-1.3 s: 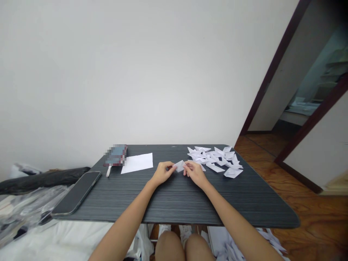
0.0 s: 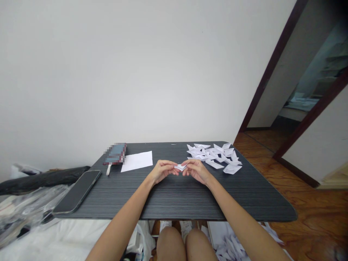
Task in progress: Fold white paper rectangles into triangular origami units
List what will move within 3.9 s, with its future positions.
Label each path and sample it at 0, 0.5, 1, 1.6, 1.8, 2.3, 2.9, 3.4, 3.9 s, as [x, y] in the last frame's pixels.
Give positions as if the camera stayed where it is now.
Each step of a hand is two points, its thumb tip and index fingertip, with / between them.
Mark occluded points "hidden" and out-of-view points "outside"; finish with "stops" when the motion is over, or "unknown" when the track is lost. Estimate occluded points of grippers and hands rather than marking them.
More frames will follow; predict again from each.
left hand: [174, 167]/[178, 165] [177, 168]/[179, 167] [177, 166]/[176, 173] [176, 166]/[174, 173] [175, 164]/[173, 171] [173, 160]/[176, 165] [177, 164]/[179, 164] [177, 166]/[178, 163] [176, 163]/[177, 162]
right hand: [186, 165]/[182, 166] [181, 166]/[181, 167] [182, 164]/[181, 167] [181, 164]/[182, 167] [180, 162]/[181, 165] [181, 163]/[179, 163] [183, 164]/[181, 162] [183, 163]/[182, 159] [181, 165]/[182, 159]

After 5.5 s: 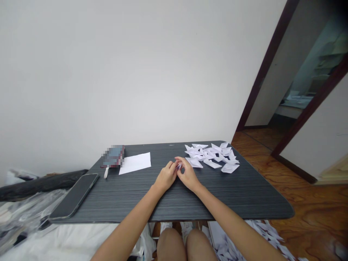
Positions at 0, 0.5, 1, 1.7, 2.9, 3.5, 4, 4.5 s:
left hand: [177, 170]/[181, 165] [175, 166]/[176, 161] [175, 164]/[175, 162] [177, 166]/[178, 170] [180, 170]/[178, 174] [173, 165]/[177, 162] [175, 174]/[179, 166] [175, 172]/[179, 169]
right hand: [180, 169]/[175, 158] [178, 164]/[178, 163] [180, 163]/[179, 161] [178, 165]/[178, 161] [179, 166]/[176, 167] [182, 163]/[178, 163] [182, 172]/[178, 167] [182, 172]/[179, 171]

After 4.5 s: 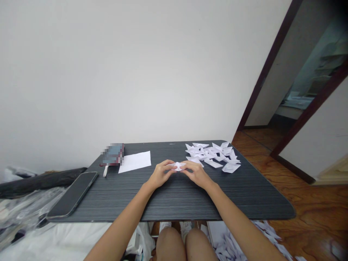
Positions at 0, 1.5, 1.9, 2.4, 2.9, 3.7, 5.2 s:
white origami paper boat: [178, 167] [178, 172] [181, 170] [181, 171] [194, 175] [210, 171] [210, 171]
white paper sheet: [135, 161] [135, 161] [135, 161] [135, 161] [133, 162] [139, 161] [164, 151]
left hand: [175, 171]/[179, 168] [177, 169]/[177, 177] [164, 162]/[167, 173] [173, 168]/[176, 176] [152, 164]/[149, 155] [153, 166]/[150, 155] [165, 158]/[164, 147]
right hand: [183, 171]/[180, 171] [180, 168]/[181, 176] [188, 166]/[186, 175] [183, 174]/[177, 170] [199, 178]/[194, 171] [183, 174]/[180, 164] [167, 155]/[165, 151]

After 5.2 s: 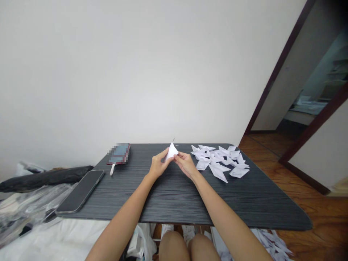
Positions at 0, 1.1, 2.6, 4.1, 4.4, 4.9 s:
white paper sheet: [172, 152] [172, 152] [160, 141] [174, 152] [177, 151] [180, 150]
white paper sheet: [172, 151] [173, 152] [141, 161] stops
left hand: [172, 159]/[171, 148] [170, 157]/[172, 153] [150, 147]/[151, 148] [170, 148]/[175, 145] [172, 148]/[172, 149] [173, 149]/[174, 149]
right hand: [175, 156]/[172, 152] [175, 156]/[173, 154] [170, 153]/[166, 155] [179, 160]/[177, 155] [185, 151]/[183, 146] [181, 159]/[184, 141]

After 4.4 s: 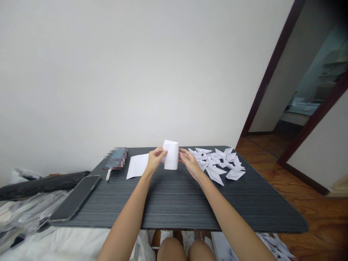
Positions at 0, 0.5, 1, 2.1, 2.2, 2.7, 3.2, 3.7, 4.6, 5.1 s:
white paper sheet: [171, 155] [174, 154] [176, 154] [182, 166] [182, 166] [182, 167] [183, 168] [180, 167] [173, 162] [167, 153]
left hand: [167, 152]/[167, 153] [169, 153]/[170, 153] [170, 153]/[170, 154] [176, 157]/[177, 155] [177, 157]/[177, 156] [177, 156]/[177, 156] [177, 157]/[178, 156] [175, 156]/[176, 156] [167, 151]/[168, 152] [156, 148]/[157, 149]
right hand: [180, 155]/[178, 150] [177, 163]/[180, 145] [182, 160]/[179, 148] [184, 154]/[184, 155] [185, 154]/[184, 155] [184, 155]/[184, 155] [184, 156]/[184, 155] [186, 155]/[185, 157] [178, 167]/[179, 169] [180, 160]/[175, 159]

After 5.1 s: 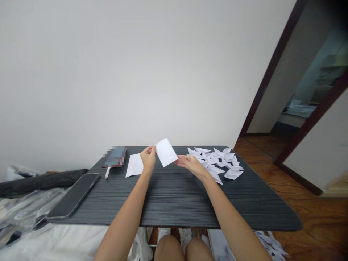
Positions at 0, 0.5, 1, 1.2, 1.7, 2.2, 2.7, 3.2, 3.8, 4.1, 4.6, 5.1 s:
white paper sheet: [166, 152] [164, 152] [174, 166] [172, 164] [173, 162] [179, 158] [180, 158] [181, 158] [182, 157] [182, 157] [182, 160] [178, 172]
left hand: [155, 147]/[156, 147] [176, 159]/[182, 156] [170, 156]/[171, 159] [167, 154]/[167, 156] [160, 150]/[162, 149] [173, 154]/[173, 154] [173, 154]/[174, 154] [173, 154]/[173, 153] [175, 155]/[177, 158] [176, 156]/[178, 156] [177, 159]/[180, 157] [175, 165]/[181, 165]
right hand: [179, 158]/[174, 158] [181, 160]/[177, 162] [180, 159]/[176, 163] [181, 158]/[178, 162] [184, 158]/[182, 161] [184, 153]/[184, 150] [183, 155]/[181, 150] [184, 155]/[181, 152] [189, 156]/[183, 154] [190, 156]/[182, 155] [193, 153]/[186, 152] [180, 165]/[178, 164]

